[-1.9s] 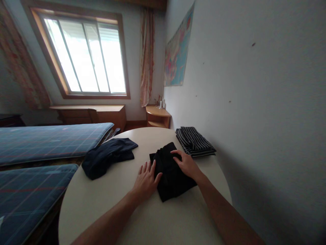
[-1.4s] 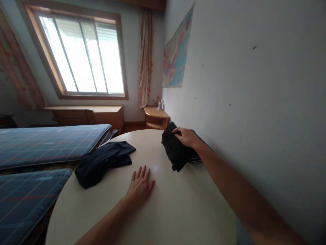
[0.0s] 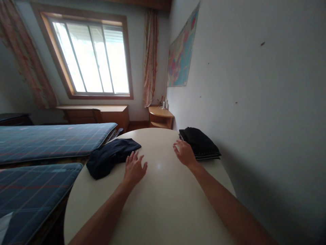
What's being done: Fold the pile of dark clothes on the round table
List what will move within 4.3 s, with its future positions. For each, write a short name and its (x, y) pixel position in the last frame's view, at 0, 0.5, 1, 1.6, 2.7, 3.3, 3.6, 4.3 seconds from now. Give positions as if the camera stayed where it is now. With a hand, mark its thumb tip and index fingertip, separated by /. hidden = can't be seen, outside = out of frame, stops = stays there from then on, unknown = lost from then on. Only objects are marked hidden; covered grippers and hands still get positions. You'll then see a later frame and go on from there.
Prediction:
navy button-up shirt: (111, 156) (123, 152) (162, 160) (166, 158) (151, 157) (162, 157) (159, 161) (162, 197)
left hand: (144, 163)/(143, 156) (130, 163)/(131, 153) (152, 180)/(158, 159) (157, 174)/(157, 159) (131, 151)/(131, 151) (154, 167)/(155, 152) (157, 175)/(157, 164) (163, 180)/(164, 162)
right hand: (175, 146)/(174, 145) (170, 164)/(168, 160) (169, 171)/(163, 163) (176, 154)/(176, 150) (161, 181)/(158, 172) (186, 151)/(187, 147) (176, 157)/(174, 151) (176, 156)/(170, 155)

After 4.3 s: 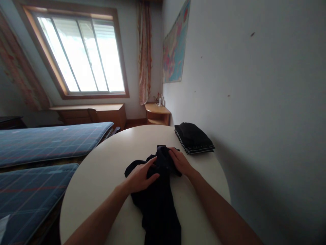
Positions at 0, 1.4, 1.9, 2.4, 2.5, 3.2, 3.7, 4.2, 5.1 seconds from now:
navy button-up shirt: (157, 191) (155, 189) (156, 184) (156, 187) (156, 181) (158, 183) (150, 151) (148, 160) (147, 144)
left hand: (157, 174)/(158, 157) (139, 157)/(138, 148) (123, 145)/(118, 142) (124, 154)/(120, 147) (120, 148)/(116, 141) (124, 150)/(123, 145) (117, 133)/(117, 123) (136, 154)/(131, 149) unknown
right hand: (169, 151)/(164, 150) (174, 146)/(174, 145) (176, 147)/(176, 142) (176, 155)/(173, 155) (176, 150)/(173, 146) (181, 159)/(178, 159) (175, 128)/(173, 123) (160, 153)/(165, 157) (154, 144)/(160, 142)

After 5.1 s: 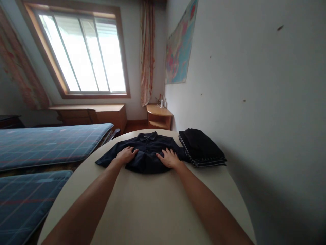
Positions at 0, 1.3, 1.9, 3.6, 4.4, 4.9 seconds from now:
navy button-up shirt: (148, 153) (149, 153) (148, 154) (143, 158) (144, 153) (145, 152)
right hand: (156, 153)/(163, 150) (168, 168)/(167, 157) (178, 153)/(177, 152) (151, 179)/(151, 161) (162, 166)/(156, 156) (164, 161)/(161, 153)

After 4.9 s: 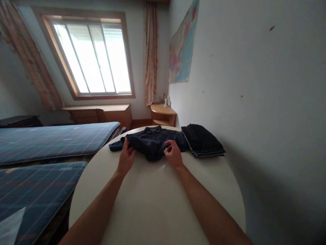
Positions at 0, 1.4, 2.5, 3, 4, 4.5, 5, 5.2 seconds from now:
navy button-up shirt: (151, 143) (152, 142) (152, 165) (149, 164) (150, 158) (154, 161) (153, 164) (154, 165)
left hand: (136, 150)/(127, 138) (141, 155)/(137, 143) (114, 147)/(108, 140) (139, 159)/(139, 152) (119, 147)/(119, 140) (123, 156)/(117, 151) (120, 158)/(114, 153) (120, 157)/(114, 153)
right hand: (167, 150)/(165, 144) (165, 145)/(164, 147) (167, 165)/(169, 160) (147, 164)/(151, 152) (158, 160)/(159, 154) (188, 162)/(180, 155) (184, 160)/(181, 153) (190, 159)/(185, 150)

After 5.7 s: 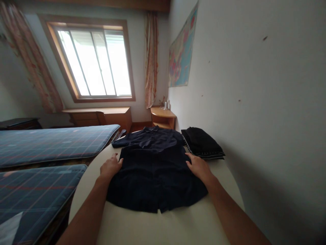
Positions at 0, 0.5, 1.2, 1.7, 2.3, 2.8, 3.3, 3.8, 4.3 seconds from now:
navy button-up shirt: (154, 170) (155, 175) (157, 176) (149, 178) (151, 182) (151, 186) (149, 187) (147, 183) (148, 183)
left hand: (122, 159)/(116, 155) (116, 164)/(115, 159) (129, 162)/(129, 159) (118, 158)/(117, 152) (143, 180)/(140, 166) (143, 173)/(144, 160) (143, 174)/(137, 164) (159, 166)/(156, 157) (159, 166)/(157, 157)
right hand: (188, 162)/(186, 154) (192, 164)/(188, 156) (195, 163)/(190, 159) (168, 179)/(165, 164) (163, 196)/(163, 172) (163, 193)/(161, 171) (164, 200)/(161, 177) (172, 148)/(173, 141) (177, 144)/(177, 142)

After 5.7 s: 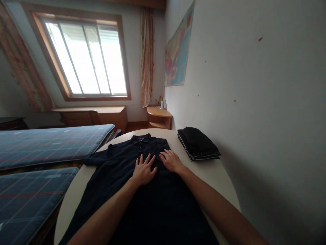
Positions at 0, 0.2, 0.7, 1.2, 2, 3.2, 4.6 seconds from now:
left hand: (157, 168)/(155, 156) (158, 166)/(156, 156) (160, 164)/(159, 154) (161, 164)/(159, 154) (161, 164)/(159, 154) (151, 157)/(153, 149) (149, 151)/(149, 147)
right hand: (160, 156)/(161, 153) (171, 154)/(173, 151) (176, 155)/(176, 149) (178, 153)/(176, 150) unknown

